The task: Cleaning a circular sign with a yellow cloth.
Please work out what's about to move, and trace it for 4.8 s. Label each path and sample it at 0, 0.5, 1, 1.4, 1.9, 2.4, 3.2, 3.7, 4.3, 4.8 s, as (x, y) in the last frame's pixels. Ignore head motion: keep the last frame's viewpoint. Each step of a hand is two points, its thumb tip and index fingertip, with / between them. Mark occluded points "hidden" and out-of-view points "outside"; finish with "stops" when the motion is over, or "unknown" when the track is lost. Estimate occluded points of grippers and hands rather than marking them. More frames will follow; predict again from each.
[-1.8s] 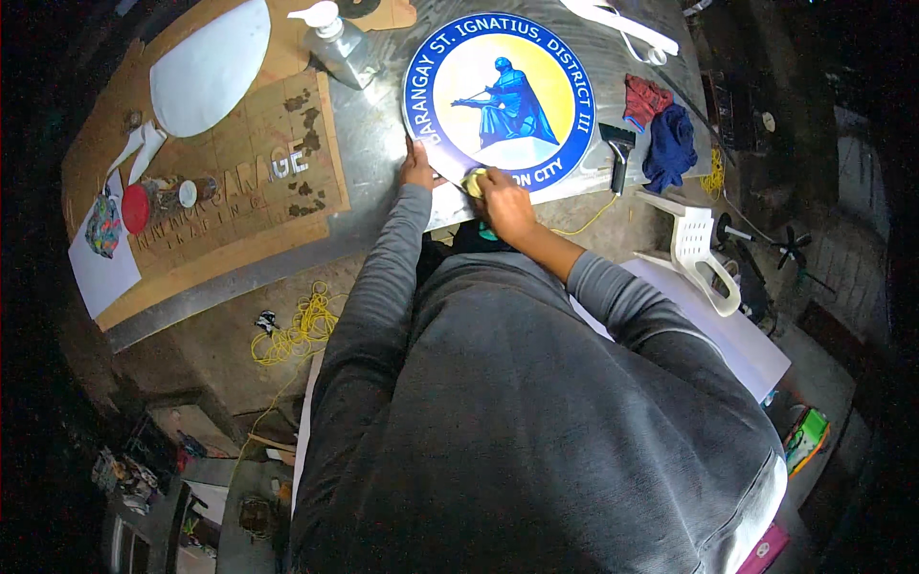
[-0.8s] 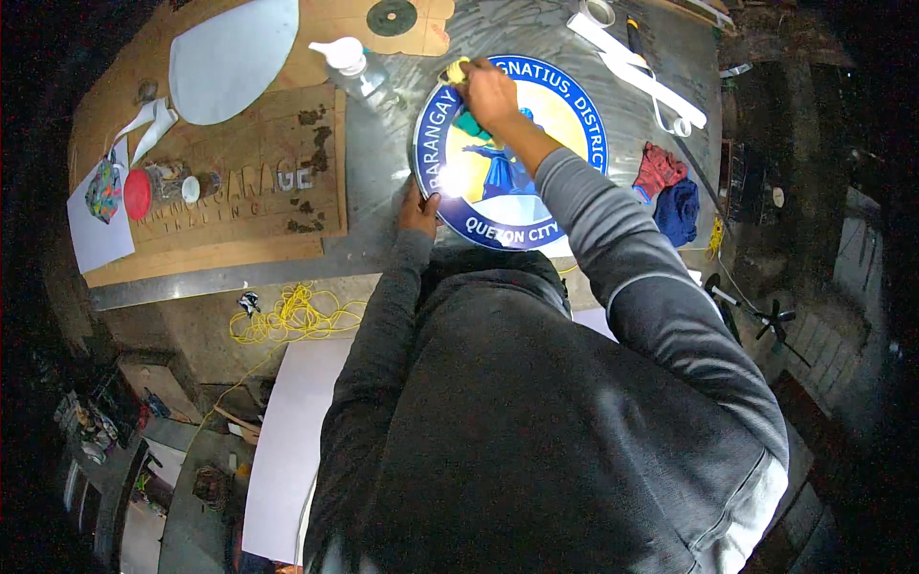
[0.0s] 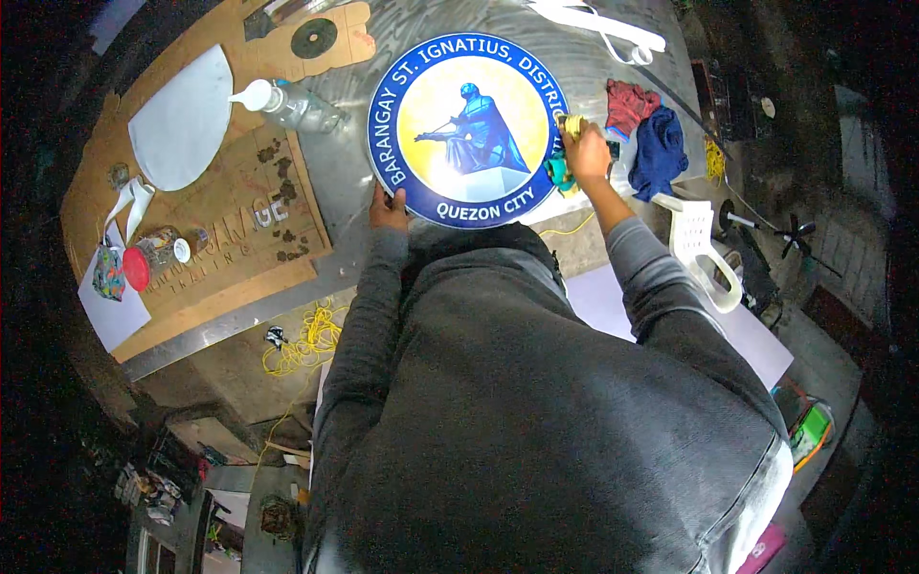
yellow and green cloth: (570, 129) (504, 213) (466, 215) (547, 129) (477, 94) (395, 126) (569, 109) (511, 211) (411, 191) (380, 97)
left hand: (404, 190)/(382, 174) (405, 181)/(382, 162) (403, 180)/(384, 161) (400, 184)/(379, 167) (399, 192)/(378, 174) (401, 191)/(382, 175) (398, 188)/(379, 169) (401, 179)/(380, 158) (365, 170)/(391, 159) (403, 179)/(388, 165)
right hand: (562, 131)/(578, 124) (504, 223)/(513, 213) (474, 227)/(477, 217) (539, 140)/(551, 133) (478, 110)/(484, 95) (410, 134)/(405, 120) (555, 109)/(572, 107) (506, 218)/(520, 211) (422, 203)/(415, 192) (390, 108)/(385, 97)

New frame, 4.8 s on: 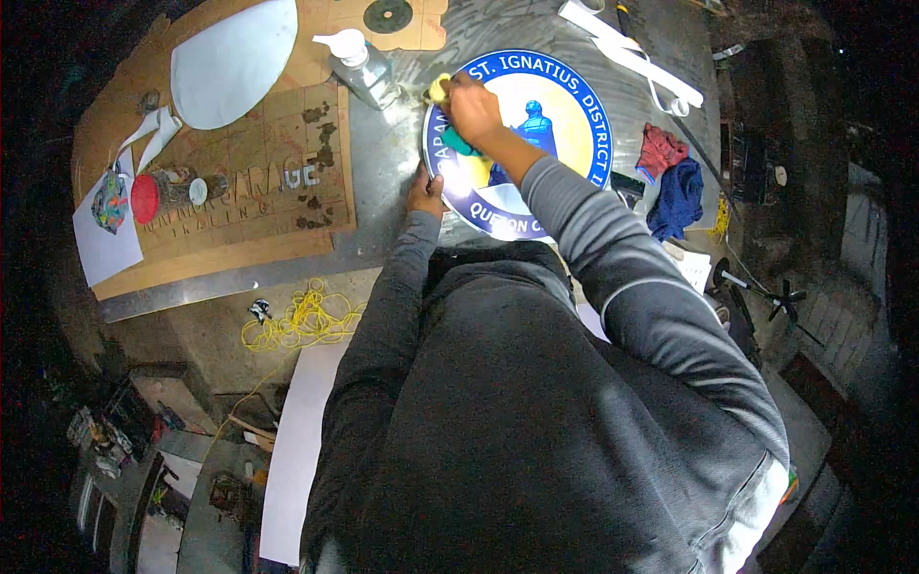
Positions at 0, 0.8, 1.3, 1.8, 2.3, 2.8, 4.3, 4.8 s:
yellow and green cloth: (441, 90) (437, 117) (437, 90) (566, 67) (603, 176) (520, 233) (566, 72) (438, 89)
left hand: (441, 175)/(426, 159) (429, 175)/(432, 174) (443, 180)/(431, 164) (439, 181)/(422, 167) (431, 173)/(420, 159) (440, 164)/(430, 148) (437, 175)/(424, 159) (417, 164)/(426, 164)
right hand: (448, 103)/(445, 91) (441, 137)/(436, 121) (451, 104)/(448, 89) (558, 72)/(575, 68) (594, 173)/(608, 178) (517, 244)/(527, 236) (565, 81)/(573, 75) (451, 103)/(443, 87)

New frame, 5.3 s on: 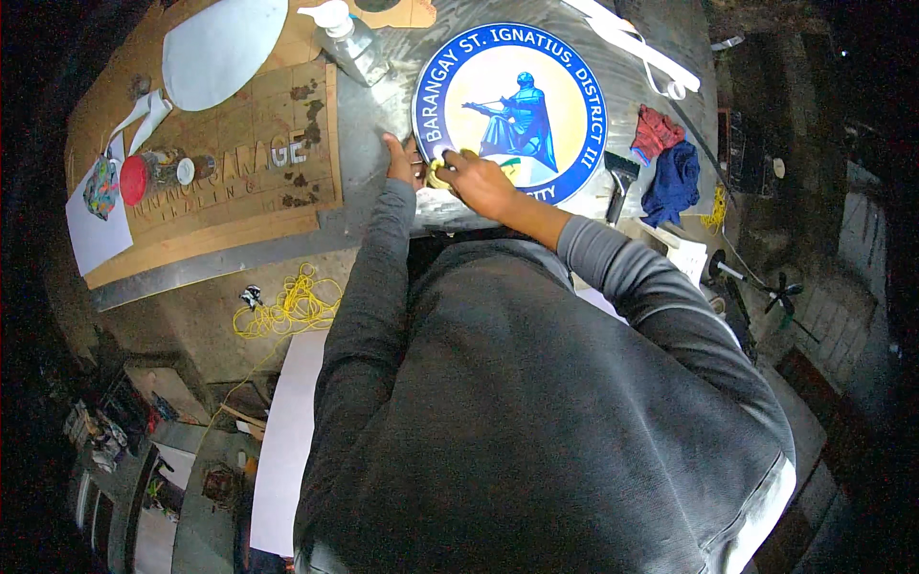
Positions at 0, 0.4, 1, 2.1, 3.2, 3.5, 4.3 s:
yellow and green cloth: (439, 172) (489, 208) (569, 196) (531, 29) (431, 50) (505, 17) (605, 152)
left hand: (383, 132)/(422, 130) (430, 147)/(419, 126) (422, 150)/(416, 129) (422, 160)/(410, 138) (435, 153)/(420, 135) (428, 152)/(414, 136) (422, 144)/(417, 137)
right hand: (455, 186)/(446, 176) (500, 226)/(494, 210) (568, 208)/(572, 194) (529, 38)/(537, 27) (443, 58)/(438, 50) (503, 28)/(515, 25) (597, 147)/(612, 154)

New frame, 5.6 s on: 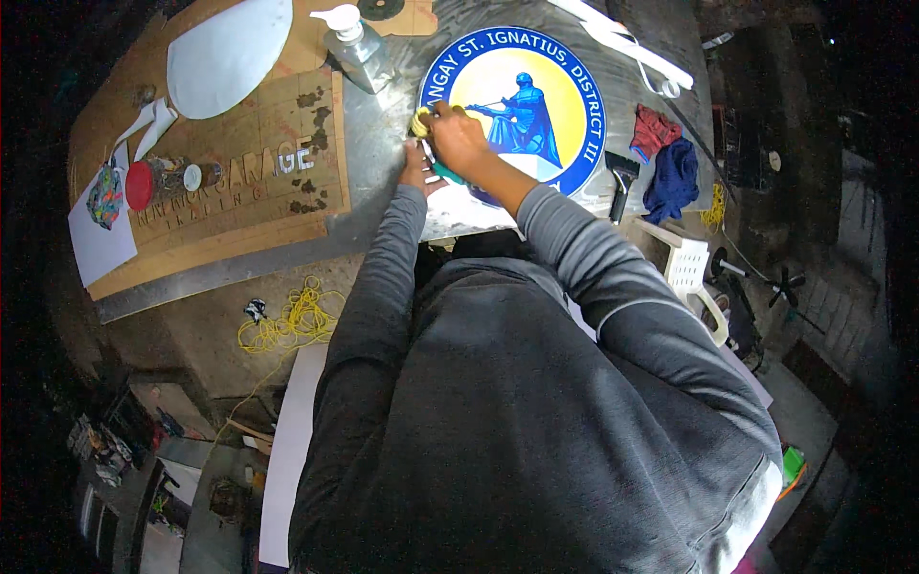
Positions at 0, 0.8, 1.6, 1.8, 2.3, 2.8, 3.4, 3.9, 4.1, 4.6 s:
yellow and green cloth: (424, 123) (539, 37) (575, 179) (514, 197) (474, 159) (571, 110) (531, 46) (471, 40) (538, 36) (604, 153)
left hand: (403, 141)/(424, 144) (431, 162)/(421, 151) (430, 152)/(421, 142) (432, 147)/(424, 137) (433, 148)/(426, 135) (422, 156)/(417, 144) (421, 164)/(415, 152) (424, 169)/(417, 162) (420, 166)/(414, 156) (431, 149)/(421, 141)
right hand: (433, 134)/(426, 123) (537, 44)/(546, 36) (570, 186)/(580, 183) (516, 212)/(519, 199) (479, 177)/(477, 164) (565, 119)/(574, 113) (526, 60)/(529, 53) (478, 52)/(479, 43) (533, 44)/(540, 41) (593, 152)/(606, 158)

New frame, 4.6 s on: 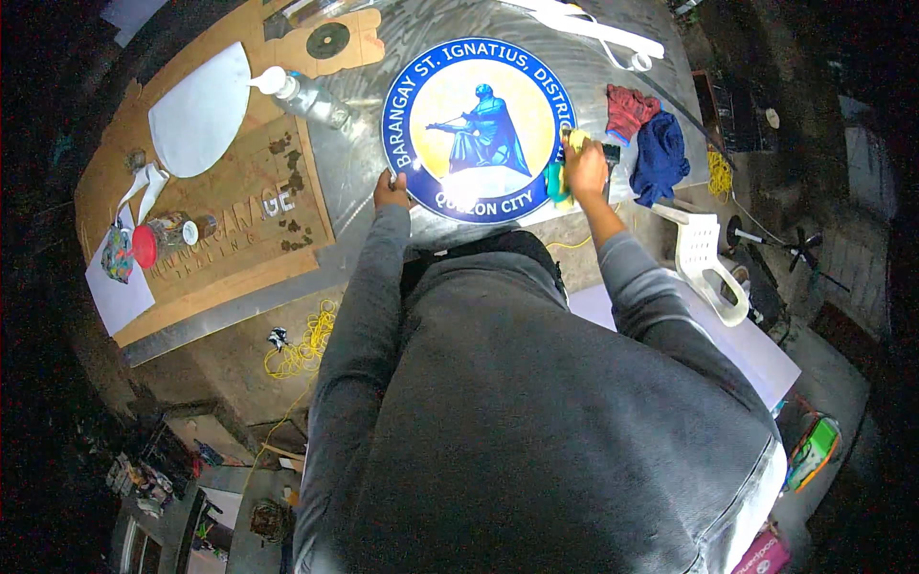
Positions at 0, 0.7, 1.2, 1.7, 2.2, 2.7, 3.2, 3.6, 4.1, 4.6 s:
yellow and green cloth: (576, 142) (543, 188) (548, 74) (412, 68) (403, 179) (510, 209) (568, 130) (509, 45) (398, 55) (563, 78)
left hand: (403, 171)/(394, 165) (404, 169)/(395, 157) (409, 176)/(399, 164) (387, 178)/(399, 172) (361, 170)/(401, 164) (398, 172)/(390, 162) (395, 182)/(390, 169) (397, 191)/(391, 181) stops
right hand: (564, 144)/(579, 146) (541, 195)/(551, 190) (540, 79)/(552, 77) (413, 82)/(415, 66) (422, 190)/(410, 177) (519, 225)/(516, 208) (567, 138)/(576, 136) (510, 55)/(511, 47) (418, 60)/(416, 53) (549, 79)/(563, 76)

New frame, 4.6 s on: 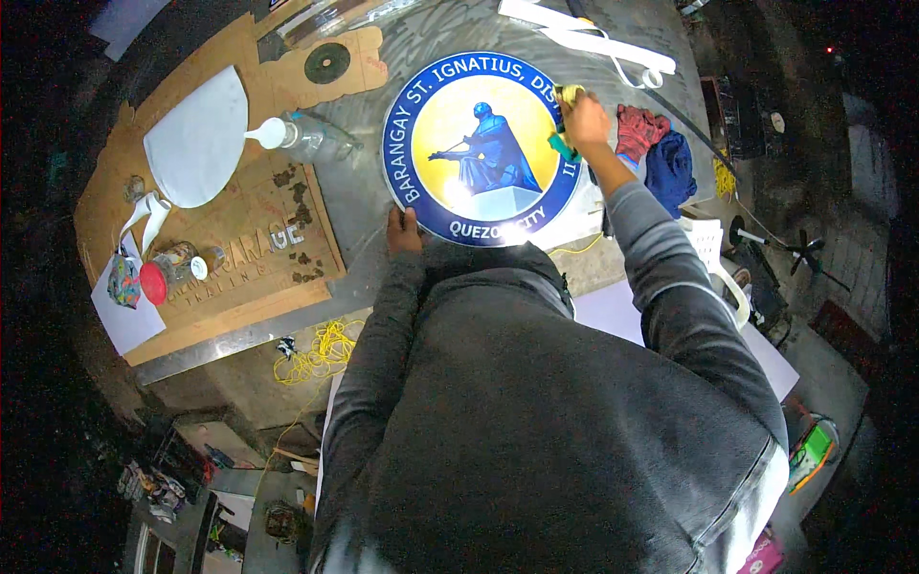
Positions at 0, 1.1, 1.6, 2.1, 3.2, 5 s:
yellow and green cloth: (570, 98) (404, 185) (385, 98) (438, 238) (495, 53) (522, 231)
left hand: (409, 213)/(402, 203) (376, 201)/(402, 190) (377, 209)/(404, 194) (397, 202)/(404, 192) (411, 216)/(398, 202) (410, 201)/(400, 187)
right hand: (556, 99)/(570, 95) (419, 196)/(409, 184) (394, 112)/(393, 98) (460, 248)/(448, 238) (494, 63)/(502, 53) (526, 241)/(529, 229)

